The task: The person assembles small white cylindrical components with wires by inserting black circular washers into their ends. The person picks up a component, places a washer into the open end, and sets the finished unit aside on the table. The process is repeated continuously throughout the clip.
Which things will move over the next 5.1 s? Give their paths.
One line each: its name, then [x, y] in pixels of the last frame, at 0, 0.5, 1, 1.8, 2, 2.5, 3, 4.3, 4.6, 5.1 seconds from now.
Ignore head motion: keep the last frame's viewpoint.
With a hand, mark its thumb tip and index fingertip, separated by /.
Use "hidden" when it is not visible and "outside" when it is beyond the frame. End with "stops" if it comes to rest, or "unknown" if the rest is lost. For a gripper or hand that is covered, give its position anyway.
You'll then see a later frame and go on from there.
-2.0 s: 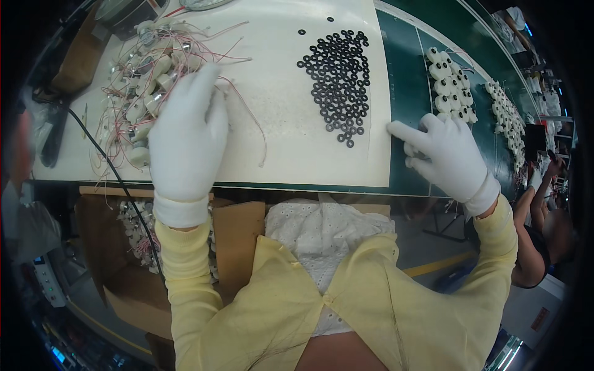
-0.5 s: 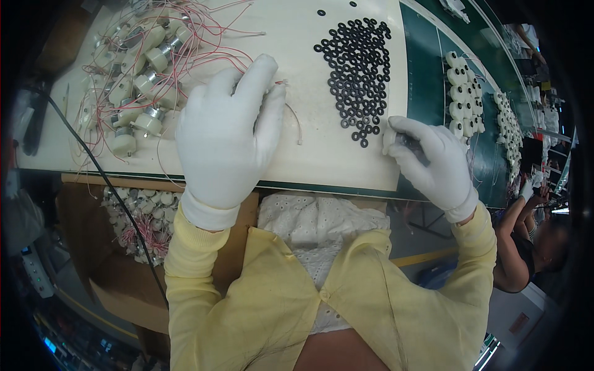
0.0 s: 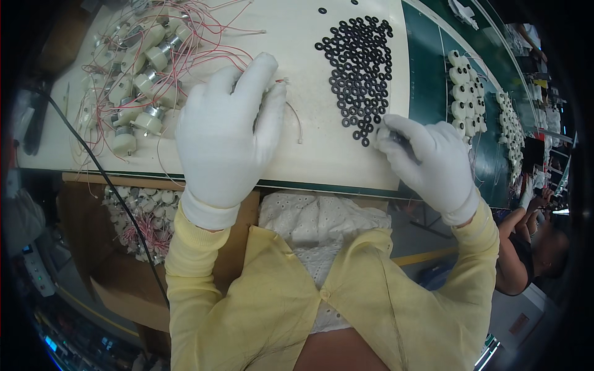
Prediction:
white cylindrical component with wires: [389, 139] [379, 137] [409, 130] [466, 147] [467, 146] [473, 149] stops
white cylindrical component with wires: hidden hidden hidden hidden hidden [302, 188] [505, 222] [380, 151] [387, 153] [382, 149]
white cylindrical component with wires: hidden hidden hidden hidden hidden hidden hidden [259, 149] [266, 143] [270, 156]
black circular washer: hidden hidden [405, 126] [463, 142] [464, 141] [478, 150] stops
left hand: [269, 91]/[271, 62] [270, 91]/[273, 63] [263, 93]/[264, 63] [243, 104]/[254, 77] [241, 97]/[250, 57] [297, 179]/[234, 26] [201, 138]/[197, 82] [250, 146]/[259, 111] [266, 144]/[270, 106] [258, 161]/[273, 121]
right hand: [387, 146]/[390, 127] [382, 142]/[387, 131] [417, 142]/[430, 118] [461, 159]/[471, 140] [463, 156]/[471, 140] [327, 205]/[361, 193] [459, 208]/[448, 167] [383, 156]/[378, 133] [380, 162]/[383, 134] [395, 154]/[379, 132]

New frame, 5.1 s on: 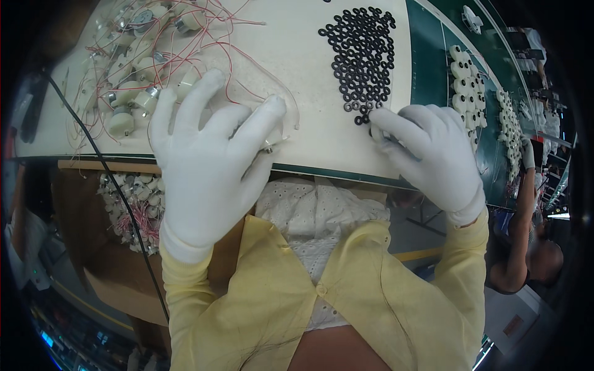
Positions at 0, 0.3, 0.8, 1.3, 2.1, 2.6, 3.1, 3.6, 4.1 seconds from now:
white cylindrical component with wires: [383, 137] [387, 161] [392, 142] [400, 140] [417, 142] [472, 134] [483, 134] stops
white cylindrical component with wires: [270, 139] [287, 131] [290, 128] [288, 129] [274, 125] [255, 126] [273, 154] [444, 162] [506, 215]
black circular washer: [371, 132] [375, 136] [381, 143] hidden hidden hidden [486, 134] stops
left hand: [257, 145]/[274, 104] [272, 135]/[289, 96] [283, 130]/[297, 91] [282, 130]/[298, 91] [274, 129]/[284, 88] [257, 124]/[265, 87] [287, 166]/[264, 84] [212, 57]/[207, 42] [206, 72]/[196, 62]
right hand: [396, 143]/[381, 119] [411, 149]/[390, 130] [399, 156]/[393, 122] [403, 147]/[405, 130] [405, 156]/[423, 118] [471, 149]/[480, 122] [435, 180]/[471, 145] [417, 177]/[433, 109] [500, 236]/[513, 183]

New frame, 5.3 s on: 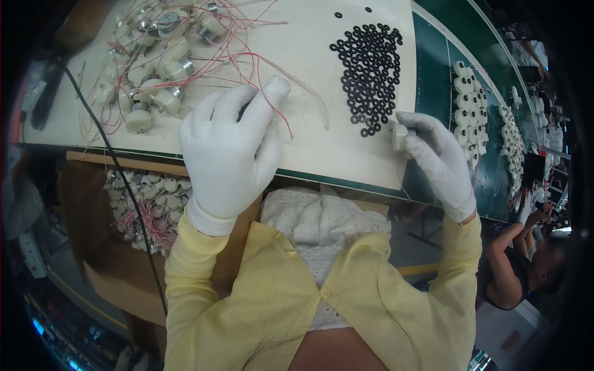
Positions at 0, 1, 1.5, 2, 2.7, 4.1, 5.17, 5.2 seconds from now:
white cylindrical component with wires: [400, 136] [388, 153] [416, 142] [444, 167] [476, 158] hidden hidden hidden
white cylindrical component with wires: hidden hidden hidden [234, 120] [191, 128] [416, 143] [389, 128] [388, 128]
left hand: [256, 125]/[280, 84] [256, 119]/[281, 84] [254, 116]/[277, 80] [246, 114]/[243, 74] [193, 128]/[174, 78] [243, 52]/[247, 40] [259, 86]/[275, 38] [259, 86]/[275, 38]
right hand: [403, 137]/[397, 116] [383, 160]/[392, 145] [426, 135]/[427, 125] [438, 170]/[445, 149] [479, 171]/[487, 150] [411, 150]/[416, 121] [390, 132]/[391, 114] [389, 134]/[390, 115]

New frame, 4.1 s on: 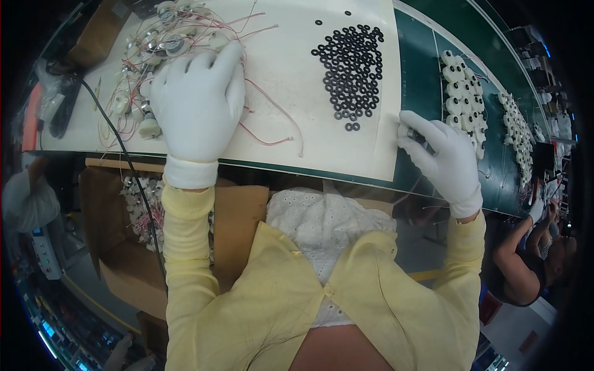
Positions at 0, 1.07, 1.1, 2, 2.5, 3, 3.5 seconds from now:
white cylindrical component with wires: [408, 135] [378, 122] [376, 122] [384, 128] [390, 122] [385, 124] [379, 131]
left hand: [235, 65]/[238, 54] [251, 93]/[258, 50] [251, 93]/[258, 50] [250, 90]/[255, 53] [250, 91]/[255, 55] stops
right hand: [403, 143]/[406, 113] [378, 126]/[379, 109] [378, 127]/[378, 110] [393, 134]/[383, 122] [390, 132]/[388, 110] [398, 131]/[380, 113] [390, 129]/[371, 121]

